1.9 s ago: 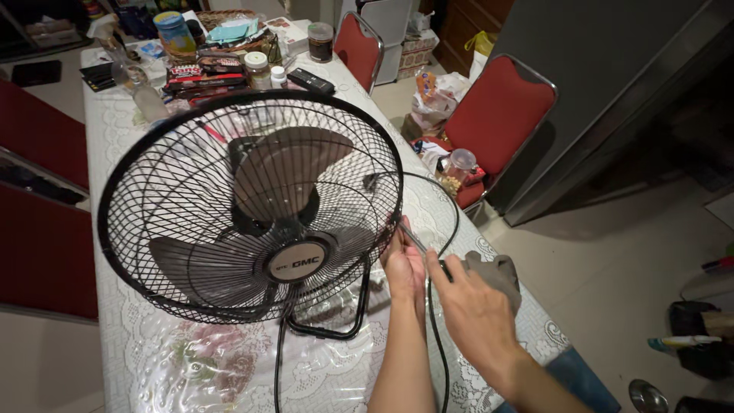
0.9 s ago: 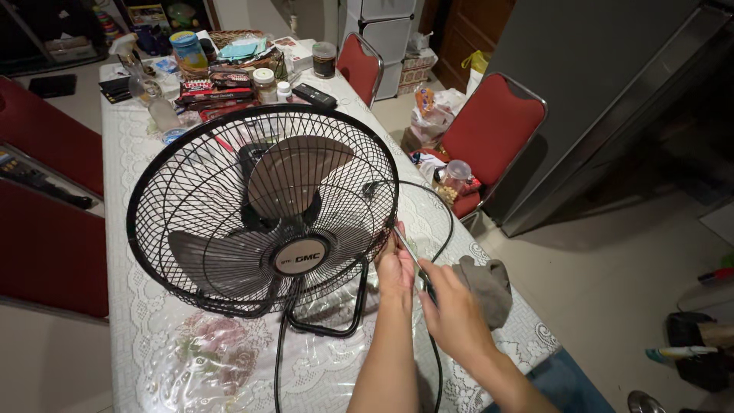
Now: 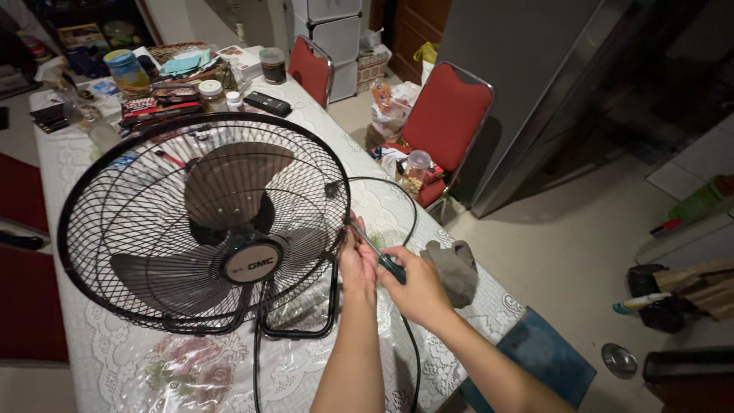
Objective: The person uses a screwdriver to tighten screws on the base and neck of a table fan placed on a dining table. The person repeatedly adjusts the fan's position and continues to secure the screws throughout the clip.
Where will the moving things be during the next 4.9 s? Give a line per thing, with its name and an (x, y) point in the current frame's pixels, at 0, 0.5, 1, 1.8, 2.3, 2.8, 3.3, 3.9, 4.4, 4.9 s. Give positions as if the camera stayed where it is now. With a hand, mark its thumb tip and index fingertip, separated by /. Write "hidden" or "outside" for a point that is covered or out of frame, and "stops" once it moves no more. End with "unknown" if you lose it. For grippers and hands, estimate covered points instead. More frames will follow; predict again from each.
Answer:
black table fan: (220, 223) (212, 219) (212, 216) (209, 212) (216, 209) stops
green-handled screwdriver: (380, 255) (379, 274) (353, 309) (337, 326) (320, 338) (309, 338) (303, 342) (303, 342) (303, 338) (309, 337)
left hand: (349, 228)/(354, 219) (331, 261)/(328, 250) (319, 278)/(314, 266) (295, 303)/(289, 290) (291, 304)/(288, 291) (292, 305)/(284, 291) (291, 304)/(285, 289) (290, 300)/(289, 292) (289, 298)/(290, 290) (289, 298)/(285, 286)
right hand: (380, 271)/(386, 253) (379, 294)/(387, 275) (348, 321)/(352, 305) (333, 342)/(338, 329) (315, 355)/(319, 341) (304, 349)/(308, 337) (298, 355)/(303, 341) (300, 355)/(305, 343) (301, 356)/(310, 341) (317, 331)/(305, 347)

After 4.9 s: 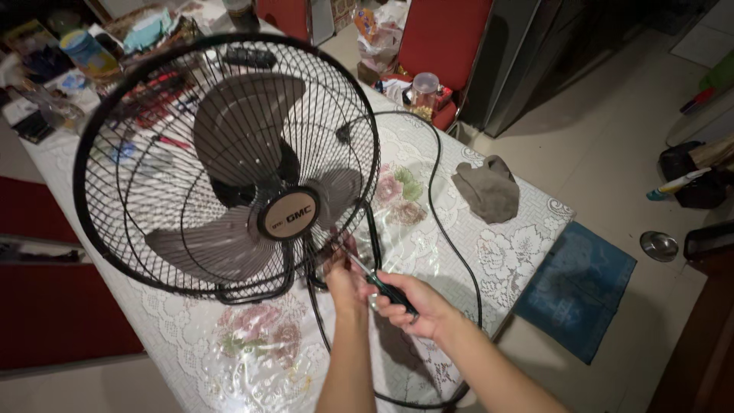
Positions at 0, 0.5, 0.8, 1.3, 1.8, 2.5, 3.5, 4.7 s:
black table fan: (244, 172) (239, 180) (237, 175) (238, 179) (233, 180) (235, 171) (245, 174) (262, 170)
left hand: (340, 251)/(332, 240) (344, 249)/(337, 243) (340, 247)/(343, 238) (342, 250)/(342, 242) (346, 253)/(347, 241) (338, 250)/(327, 244) (349, 255)/(332, 240) (352, 255)/(339, 238)
right hand: (382, 274)/(373, 291) (378, 279)/(375, 300) (371, 286)/(383, 288) (390, 280)/(383, 288) (374, 290)/(386, 287) (377, 296)/(371, 297) (375, 300)/(379, 276) (370, 306)/(386, 290)

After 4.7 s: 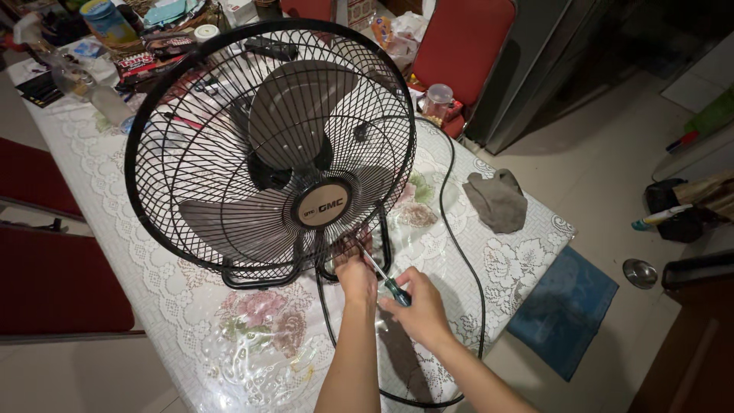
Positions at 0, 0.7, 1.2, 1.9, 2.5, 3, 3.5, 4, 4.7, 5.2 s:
black table fan: (282, 158) (298, 158) (300, 158) (307, 155) (314, 156) (312, 158) (312, 156) (310, 158) (306, 159) (304, 167)
green-handled screwdriver: (385, 279) (382, 304) (355, 325) (304, 346) (301, 339) (289, 345) (291, 343) (292, 343) (293, 335) (297, 327)
left hand: (362, 251)/(350, 233) (306, 275)/(293, 263) (272, 278)/(269, 273) (259, 278)/(261, 275) (265, 277)/(266, 271) (264, 279)/(264, 273) (262, 280)/(264, 272) (260, 281)/(262, 274) (258, 281)/(258, 276) (254, 284)/(257, 284)
right hand: (383, 301)/(398, 287) (379, 324)/(395, 311) (354, 348)/(369, 328) (306, 369)/(315, 353) (302, 359)/(314, 345) (289, 366)/(301, 354) (291, 363)/(305, 352) (291, 363)/(305, 352) (297, 353)/(309, 341) (293, 338)/(296, 348)

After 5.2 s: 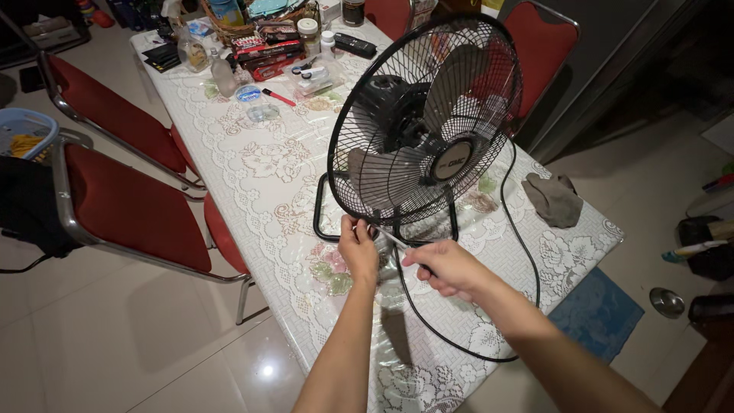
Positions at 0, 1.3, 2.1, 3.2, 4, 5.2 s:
green-handled screwdriver: (411, 248) (404, 255) (404, 261) (403, 260) (401, 260) (383, 213)
left hand: (361, 221)/(363, 221) (356, 217)/(357, 219) (357, 221)/(357, 222) (357, 222)/(359, 221) (355, 223)/(357, 223) (327, 166)/(326, 155)
right hand: (410, 254)/(406, 266) (405, 273)/(414, 254) (409, 272)/(419, 263) (404, 271)/(415, 262) (405, 273)/(411, 270) (388, 227)/(395, 223)

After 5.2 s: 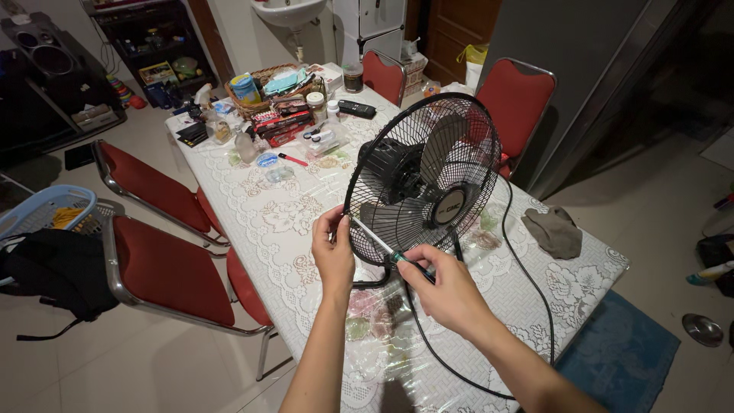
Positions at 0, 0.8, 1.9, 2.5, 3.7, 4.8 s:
right hand: (400, 266)/(405, 263) (397, 266)/(404, 262) (395, 253)/(400, 278) (413, 268)/(412, 239) (410, 258)/(409, 262) (427, 274)/(416, 257)

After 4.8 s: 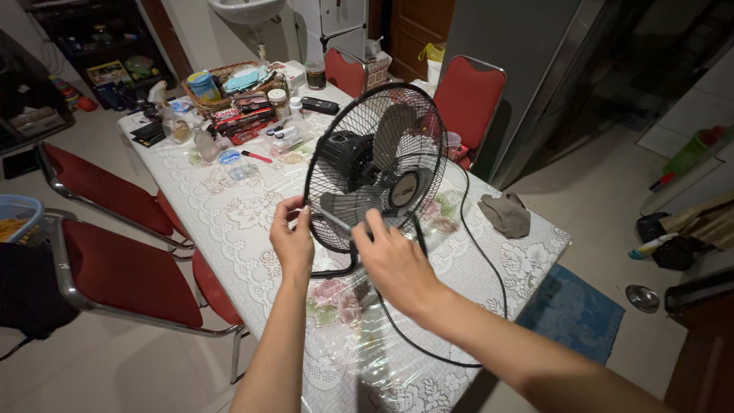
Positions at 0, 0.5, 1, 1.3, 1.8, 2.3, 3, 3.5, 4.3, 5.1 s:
right hand: (376, 247)/(365, 232) (361, 247)/(372, 232) (361, 243)/(372, 229) (351, 250)/(367, 226) (358, 245)/(370, 224) (347, 255)/(357, 223) (350, 240)/(359, 244) (345, 233)/(358, 229) (344, 247)/(356, 240) (353, 237)/(359, 227)

